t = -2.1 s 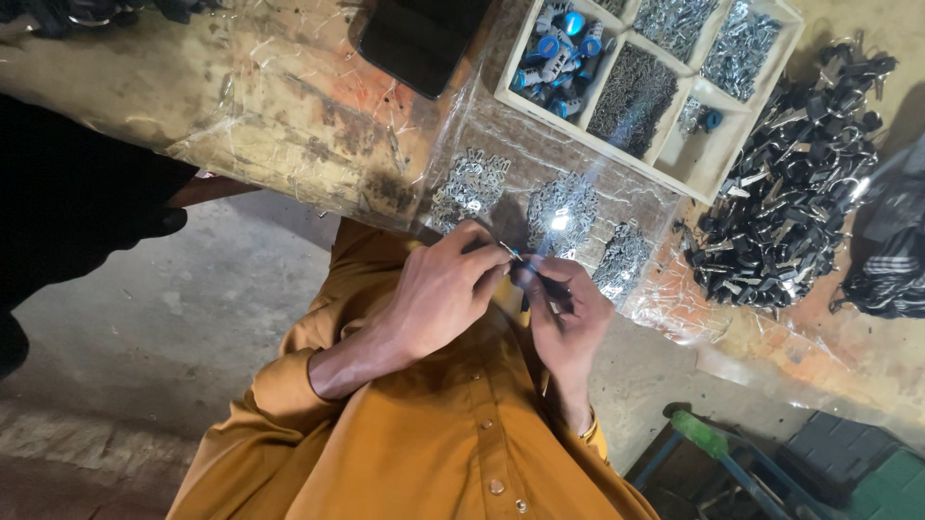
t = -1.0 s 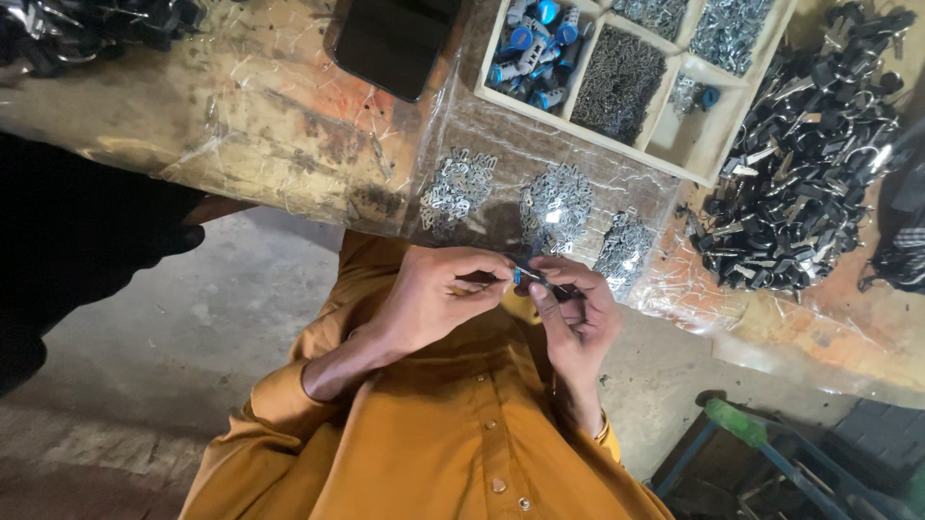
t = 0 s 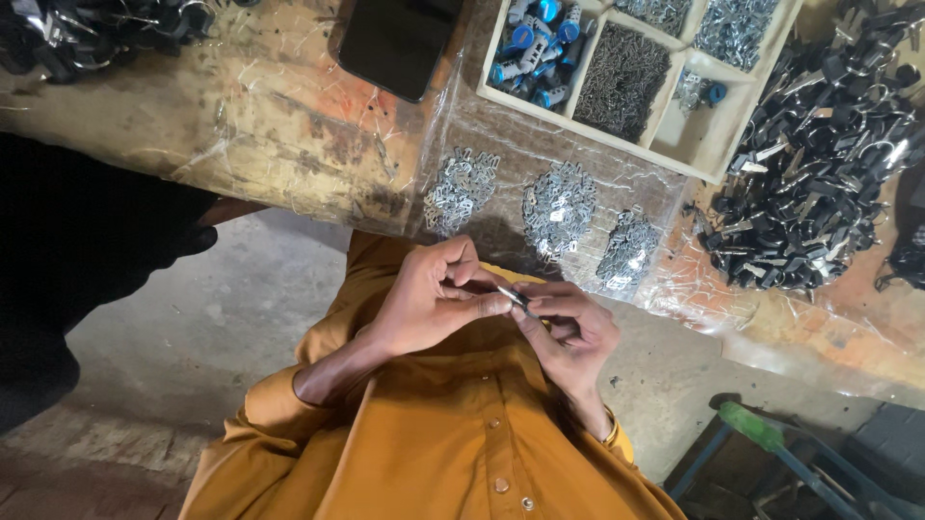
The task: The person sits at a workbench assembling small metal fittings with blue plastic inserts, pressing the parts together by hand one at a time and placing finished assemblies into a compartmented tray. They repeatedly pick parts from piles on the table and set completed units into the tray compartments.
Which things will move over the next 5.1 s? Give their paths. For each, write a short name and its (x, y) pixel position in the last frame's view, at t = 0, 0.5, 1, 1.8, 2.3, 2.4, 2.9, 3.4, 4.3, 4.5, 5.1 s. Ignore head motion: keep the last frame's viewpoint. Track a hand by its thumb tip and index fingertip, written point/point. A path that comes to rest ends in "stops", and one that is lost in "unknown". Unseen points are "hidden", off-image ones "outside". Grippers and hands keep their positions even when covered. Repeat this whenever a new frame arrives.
blue-capped metal lock cylinder: (510, 299) (504, 297) (493, 297) (494, 301) (368, 202) (357, 192) (327, 167) (292, 152) (286, 152) (288, 150) (279, 155)
black-headed keys on a ring: (526, 305) (519, 303) (515, 298) (519, 308) (550, 286) (544, 285) (399, 157) (348, 125) (331, 135) (321, 141) (295, 145)
left hand: (500, 298)/(456, 284) (496, 299)/(451, 298) (491, 297)/(452, 290) (497, 311)/(507, 292) (366, 215)/(362, 194) (351, 201)/(344, 179) (332, 188)/(317, 167) (312, 171)/(290, 154) (310, 173)/(282, 162) (312, 176)/(283, 163) (300, 174)/(278, 163)
right hand: (521, 309)/(536, 303) (514, 308)/(534, 305) (508, 303)/(525, 303) (519, 309)/(535, 313) (529, 287)/(538, 269) (521, 288)/(520, 271) (390, 174)/(377, 141) (332, 138)/(311, 118) (325, 143)/(304, 123) (319, 141)/(295, 132) (311, 146)/(267, 139)

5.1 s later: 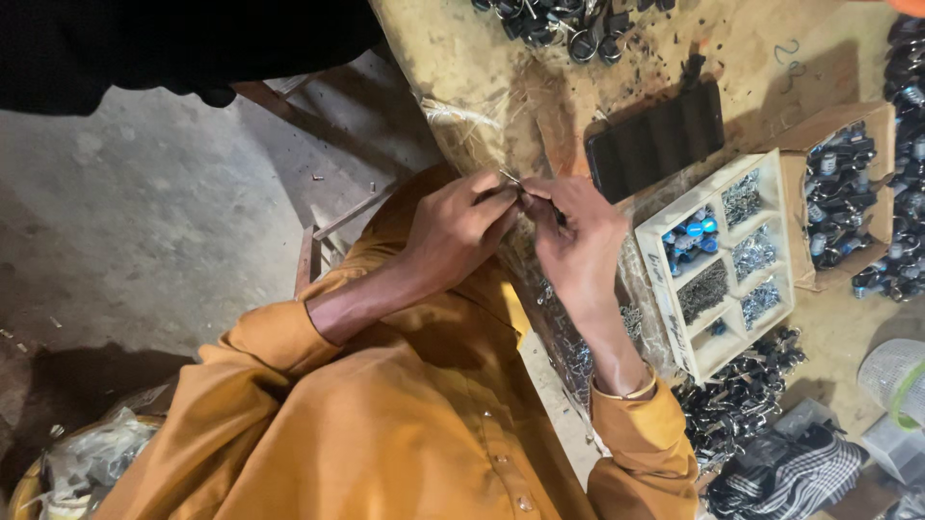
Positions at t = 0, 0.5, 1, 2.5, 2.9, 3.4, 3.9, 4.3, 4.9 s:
blue-capped metal lock cylinder: (517, 191) (521, 191) (525, 189) (574, 332) (576, 349) (560, 356) (546, 367) (556, 365) (552, 374)
black-headed keys on a ring: (538, 198) (546, 199) (556, 193) (622, 374) (608, 369) (595, 388) (563, 388) (582, 387) (577, 394)
left hand: (511, 208)/(513, 195) (520, 210)/(516, 200) (523, 207)/(516, 197) (566, 321)/(530, 285) (569, 337)/(536, 300) (554, 355)/(570, 344) (545, 370)/(549, 370) (557, 367)/(560, 360) (553, 372)/(558, 365)
right hand: (541, 204)/(531, 182) (538, 198)/(533, 180) (540, 195)/(540, 174) (598, 366)/(618, 355) (603, 375)/(619, 366) (586, 400)/(600, 388) (560, 403)/(571, 392) (547, 386)/(576, 369) (544, 377)/(565, 369)

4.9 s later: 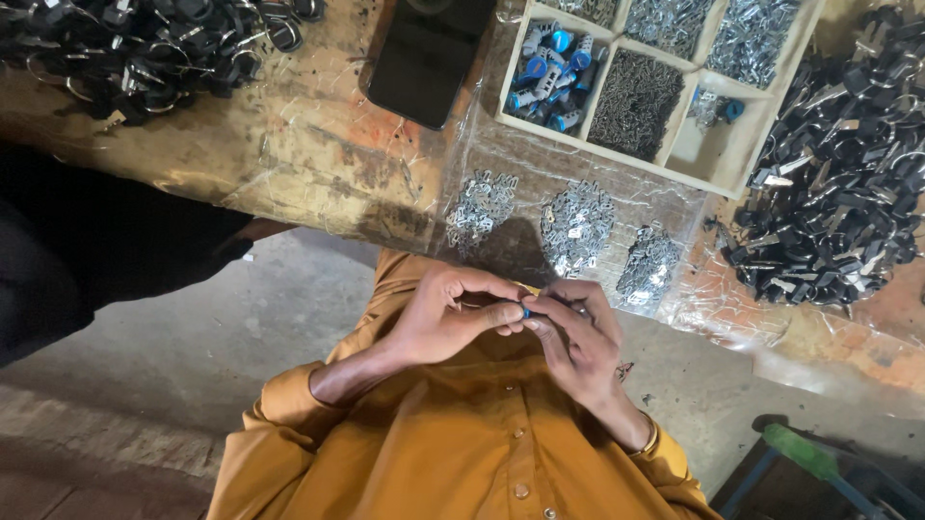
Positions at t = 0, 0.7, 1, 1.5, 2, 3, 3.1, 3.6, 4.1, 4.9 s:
blue-capped metal lock cylinder: (523, 311) (531, 309) (534, 312) (538, 315) (539, 316) (523, 308) (524, 308) (533, 304) (545, 298) hidden
black-headed keys on a ring: (567, 311) (560, 320) (563, 324) (564, 327) (565, 326) (580, 309) (579, 310) (558, 310) (605, 294) hidden
left hand: (516, 311)/(526, 298) (519, 322)/(528, 294) (522, 329)/(531, 301) (528, 328)/(534, 304) (525, 327)/(531, 304) (513, 309)/(524, 295) (513, 308)/(524, 294) (527, 306)/(536, 295) (531, 303)/(525, 287) (514, 179)/(500, 172)
right hand: (527, 314)/(532, 298) (530, 323)/(540, 291) (534, 324)/(540, 296) (535, 323)/(542, 302) (535, 322)/(541, 306) (578, 312)/(579, 300) (576, 315)/(578, 302) (553, 310)/(554, 304) (590, 298)/(578, 279) (770, 165)/(788, 130)

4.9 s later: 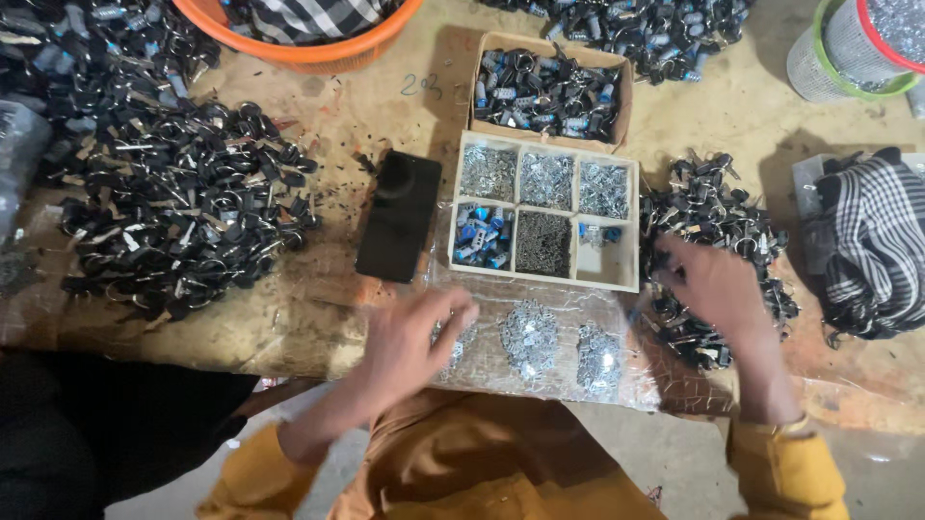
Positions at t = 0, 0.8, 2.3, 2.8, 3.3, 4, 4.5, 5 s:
black-headed keys on a ring: hidden hidden (695, 303) (617, 313) (610, 304) hidden hidden hidden
blue-capped metal lock cylinder: hidden hidden hidden hidden hidden (522, 211) (540, 230) (545, 236)
left hand: (471, 315)/(461, 312) (439, 212)/(407, 162) (442, 199)/(415, 162) (516, 229)/(497, 216) (506, 223)/(497, 215) (515, 218)/(538, 196) (531, 239)/(536, 219) (534, 246)/(538, 229)
right hand: (661, 273)/(663, 247) (660, 304)/(665, 286) (686, 295)/(685, 296) (602, 320)/(618, 304) (592, 296)/(599, 283) (548, 246)/(551, 236) (564, 242)/(570, 232) (559, 249)/(564, 237)

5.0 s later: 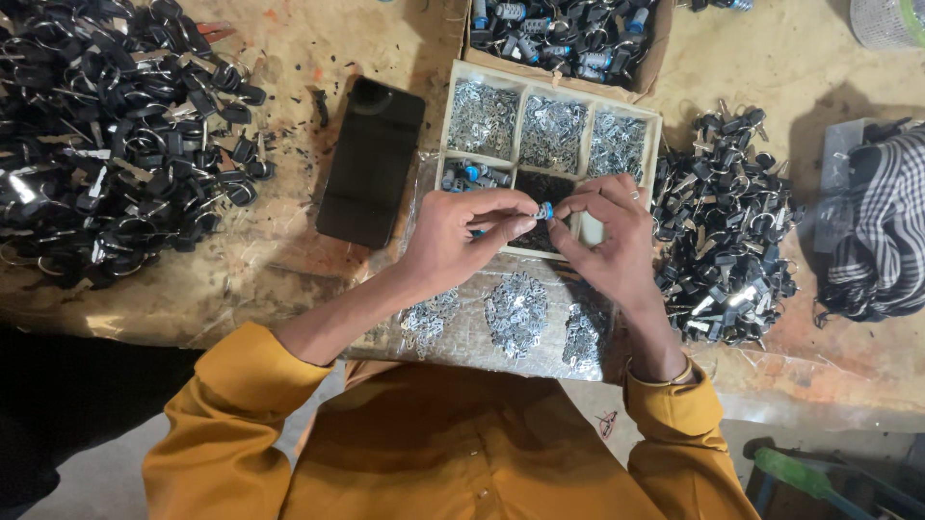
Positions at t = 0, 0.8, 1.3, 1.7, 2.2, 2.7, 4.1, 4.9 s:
right hand: (555, 224)/(562, 212) (565, 212)/(576, 203) (556, 217)/(548, 205) (554, 220)/(557, 205) (551, 221)/(548, 211) (544, 225)/(540, 216) (559, 219)/(562, 207) (550, 215)/(548, 207)

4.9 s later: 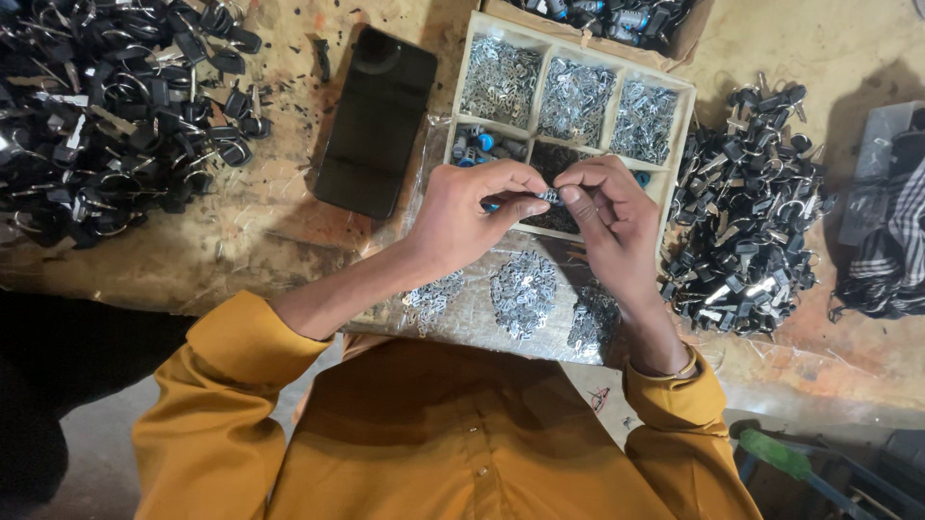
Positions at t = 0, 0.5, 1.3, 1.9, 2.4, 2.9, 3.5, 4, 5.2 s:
blue-capped metal lock cylinder: (549, 195) (550, 199) (552, 195) (553, 196) (548, 198) (550, 200) (475, 336) (472, 353) (474, 346)
left hand: (542, 206)/(539, 189) (542, 212)/(542, 194) (539, 206)/(537, 193) (541, 209)/(538, 193) (538, 208)/(537, 192) (537, 210)/(536, 193) (459, 349)/(464, 326) (463, 368)/(463, 346) (465, 362)/(465, 342)
right hand: (565, 192)/(562, 183) (565, 194)/(562, 185) (574, 199)/(562, 175) (572, 189)/(573, 186) (564, 200)/(555, 185) (601, 281)/(607, 274) (522, 372)/(538, 361) (525, 371)/(529, 356) (489, 358)/(486, 344)

